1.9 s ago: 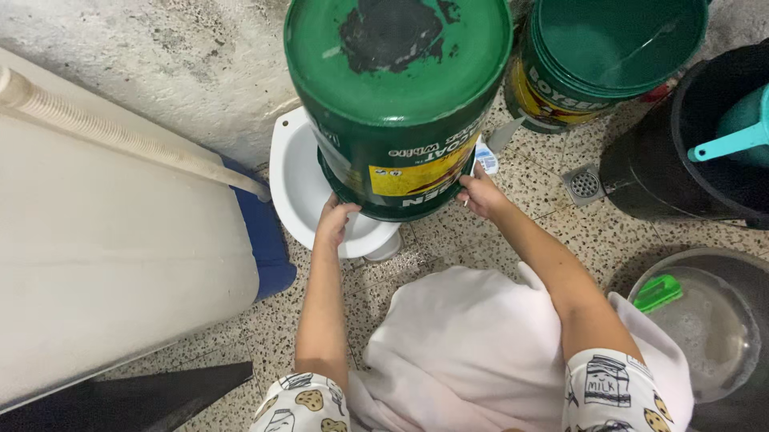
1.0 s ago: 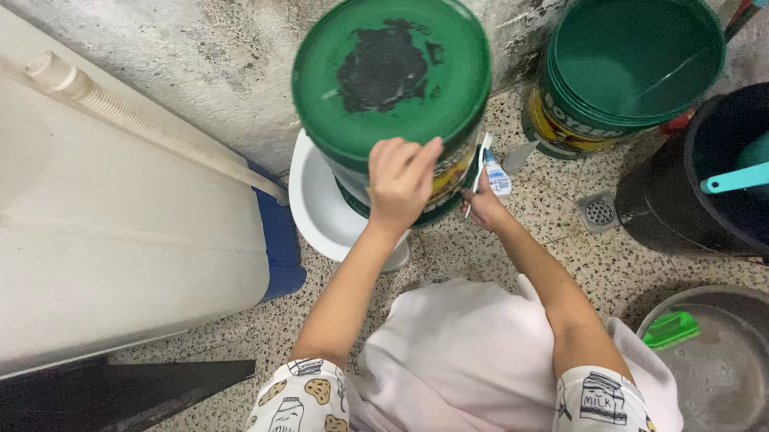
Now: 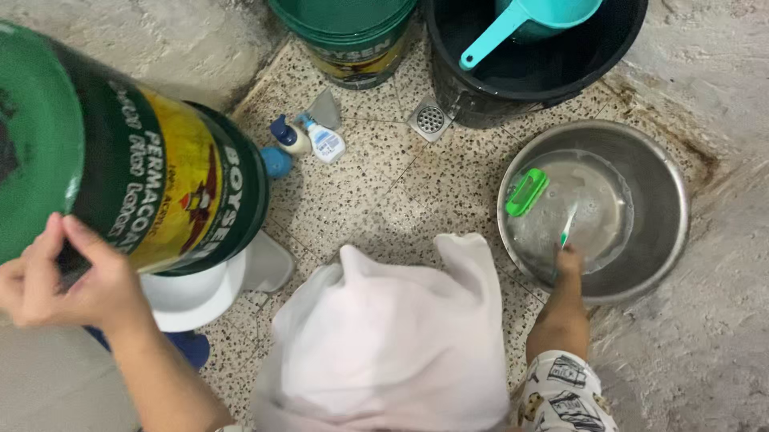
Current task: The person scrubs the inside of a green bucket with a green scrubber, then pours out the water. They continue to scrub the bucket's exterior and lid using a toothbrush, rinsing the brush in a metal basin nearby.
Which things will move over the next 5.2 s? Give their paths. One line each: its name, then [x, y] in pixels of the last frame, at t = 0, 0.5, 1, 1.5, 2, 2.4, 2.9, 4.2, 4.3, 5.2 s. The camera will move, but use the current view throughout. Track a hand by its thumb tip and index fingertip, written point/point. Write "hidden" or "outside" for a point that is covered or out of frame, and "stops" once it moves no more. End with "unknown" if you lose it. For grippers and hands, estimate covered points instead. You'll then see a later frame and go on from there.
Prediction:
green paint bucket with yellow label: [120, 168] [113, 173] [67, 201] [48, 222] [64, 227] [67, 225] [54, 236] [98, 220] [110, 217] [88, 214]
white and green toothbrush: [566, 233] [516, 199] [355, 132] [293, 183] hidden hidden hidden hidden hidden [301, 187]
left hand: [72, 238]/[63, 227] [68, 236]/[53, 227] [152, 199]/[100, 196] [142, 212]/[100, 205] [141, 220]/[108, 216] [140, 218]/[114, 223] [128, 216]/[98, 215] [167, 177]/[158, 182] [180, 174]/[171, 173] [183, 231]/[149, 234]
right hand: [551, 230]/[553, 235] [511, 195]/[504, 191] [380, 148]/[375, 135] [304, 207]/[311, 191] [305, 221]/[302, 211] [299, 206]/[299, 192] [289, 224]/[290, 211] [294, 206]/[297, 197] [299, 214]/[300, 204] [309, 188]/[313, 181]

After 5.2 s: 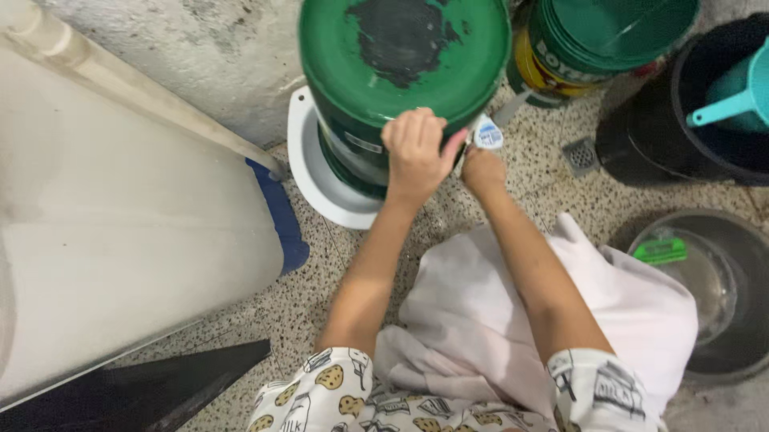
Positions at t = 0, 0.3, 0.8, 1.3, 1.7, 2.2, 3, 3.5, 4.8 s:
green paint bucket with yellow label: [399, 82] [403, 75] [401, 89] [373, 89] [366, 93] [372, 91] [378, 86] [388, 86] [349, 102]
white and green toothbrush: [461, 156] hidden hidden hidden [456, 145] [463, 134] [461, 139] hidden [441, 159]
left hand: [464, 136]/[441, 125] [475, 117]/[457, 108] [479, 129]/[463, 114] [459, 113]/[442, 99] [454, 114]/[435, 99] [457, 115]/[438, 99] [464, 105]/[443, 92] [469, 121]/[452, 90] [428, 146]/[397, 134]
right hand: [471, 160]/[473, 155] [454, 160]/[461, 146] [442, 177]/[449, 168] [436, 197]/[446, 184] [450, 163]/[461, 152] [457, 154]/[468, 138] [453, 161]/[461, 152] [447, 178]/[451, 184] [439, 181]/[446, 167]

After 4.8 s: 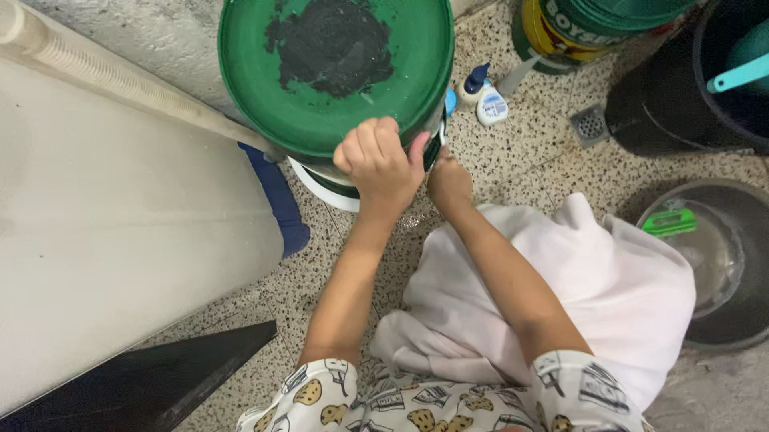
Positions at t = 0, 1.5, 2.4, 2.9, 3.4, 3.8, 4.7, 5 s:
green paint bucket with yellow label: [339, 82] [354, 88] [341, 86] [345, 87] [356, 83] [358, 88] [402, 32] [452, 40]
white and green toothbrush: [442, 139] hidden [444, 150] hidden hidden hidden [660, 189] [651, 260]
left hand: [425, 130]/[392, 118] [444, 100]/[436, 84] [432, 119]/[424, 105] [433, 119]/[429, 110] [437, 120]/[434, 108] [439, 106]/[439, 101] [447, 119]/[453, 77] [453, 112]/[446, 77]
right hand: [440, 162]/[448, 147] [439, 179]/[448, 171] [431, 173]/[447, 161] [440, 141]/[454, 123] [444, 140]/[459, 122] [439, 182]/[446, 179] [669, 195]/[659, 194] [626, 266]/[625, 267]

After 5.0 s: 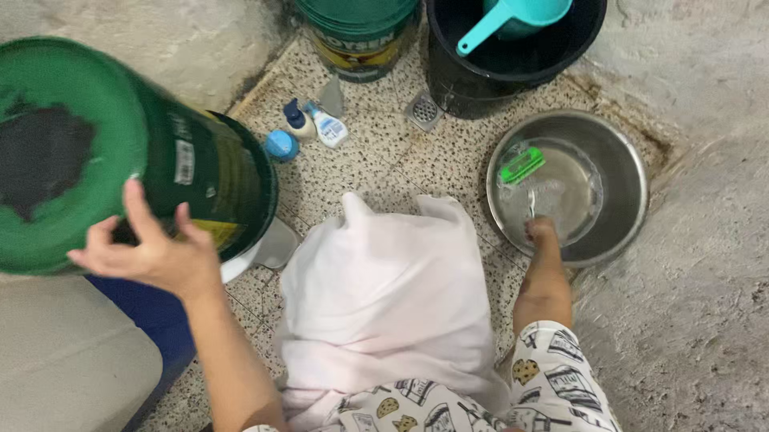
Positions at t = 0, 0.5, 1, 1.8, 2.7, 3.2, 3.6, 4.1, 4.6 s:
green paint bucket with yellow label: [126, 162] [118, 165] [102, 186] [88, 202] [101, 215] [51, 220] [38, 226] [41, 224] [49, 223]
white and green toothbrush: [532, 212] [505, 186] [401, 113] [299, 160] [288, 181] [281, 193] [260, 189] [267, 174] [266, 183]
left hand: [182, 210]/[139, 193] [186, 220]/[137, 203] [186, 222]/[111, 230] [193, 231]/[141, 220] [205, 230]/[186, 222] [173, 206]/[121, 183] [156, 206]/[107, 183] [153, 205]/[109, 185] [165, 207]/[113, 184]
right hand: [514, 228]/[516, 228] [503, 189]/[496, 183] [428, 133]/[413, 121] [299, 171]/[306, 162] [300, 204]/[303, 191] [300, 214]/[290, 194] [271, 214]/[270, 209] [283, 195]/[276, 174] [275, 193]/[267, 185]

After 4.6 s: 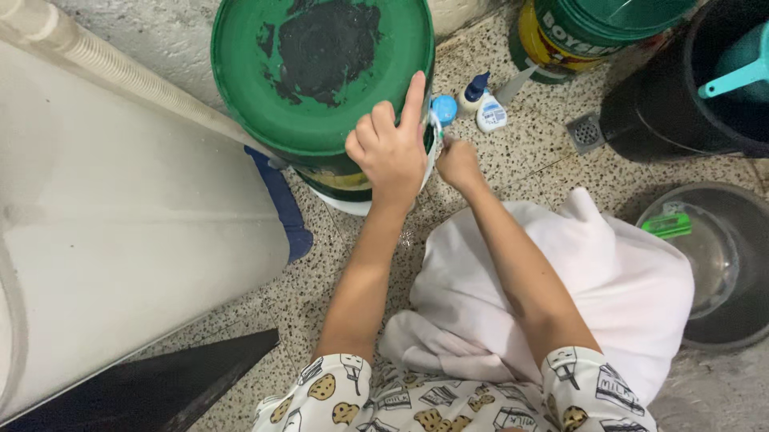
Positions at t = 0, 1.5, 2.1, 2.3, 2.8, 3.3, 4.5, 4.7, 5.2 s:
green paint bucket with yellow label: [327, 86] [325, 110] [336, 107] [339, 103] [334, 106] [335, 106] [326, 86] [325, 80] [323, 76]
white and green toothbrush: [439, 134] [430, 150] [444, 142] [446, 156] [444, 152] [444, 127] [448, 137] [440, 117] [435, 125]
left hand: [418, 119]/[417, 77] [344, 173]/[307, 159] [413, 156]/[380, 146] [415, 154]/[384, 147] [422, 159]/[384, 159] [420, 153]/[384, 146] [413, 132]/[382, 119] [413, 133]/[382, 119] [409, 124]/[375, 113]
right hand: [444, 148]/[437, 137] [432, 167]/[437, 166] [449, 174]/[451, 150] [447, 184]/[450, 163] [450, 178]/[450, 155] [456, 152]/[451, 126] [455, 165]/[450, 148] [447, 141]/[446, 125] [436, 146]/[442, 130]

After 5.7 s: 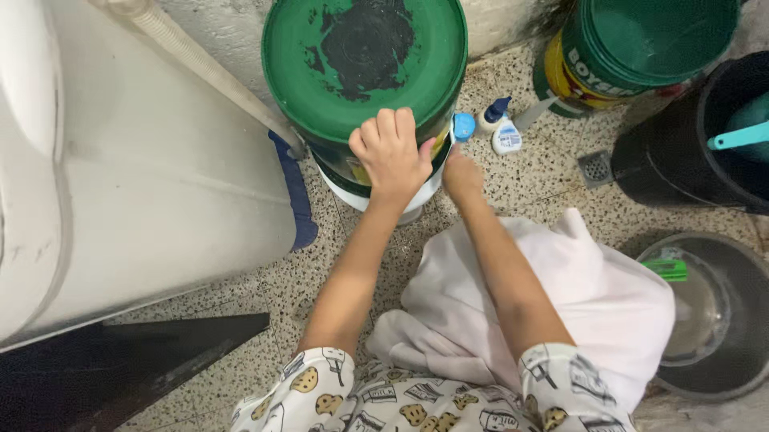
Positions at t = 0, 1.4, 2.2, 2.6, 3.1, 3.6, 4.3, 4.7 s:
green paint bucket with yellow label: [364, 86] [362, 84] [365, 82] [367, 92] [354, 106] [358, 86] stops
white and green toothbrush: [453, 139] [453, 141] [449, 160] [448, 169] [500, 172] hidden hidden [447, 162]
left hand: [432, 140]/[409, 116] [423, 143]/[384, 135] [429, 144]/[388, 129] [431, 149]/[393, 135] [454, 146]/[429, 122] [426, 148]/[400, 150] stops
right hand: [452, 159]/[458, 147] [452, 165]/[460, 148] [457, 145]/[460, 138] [445, 196]/[455, 177] [500, 186]/[499, 171] [454, 141]/[458, 130] [459, 144]/[460, 135] [447, 191]/[452, 178]

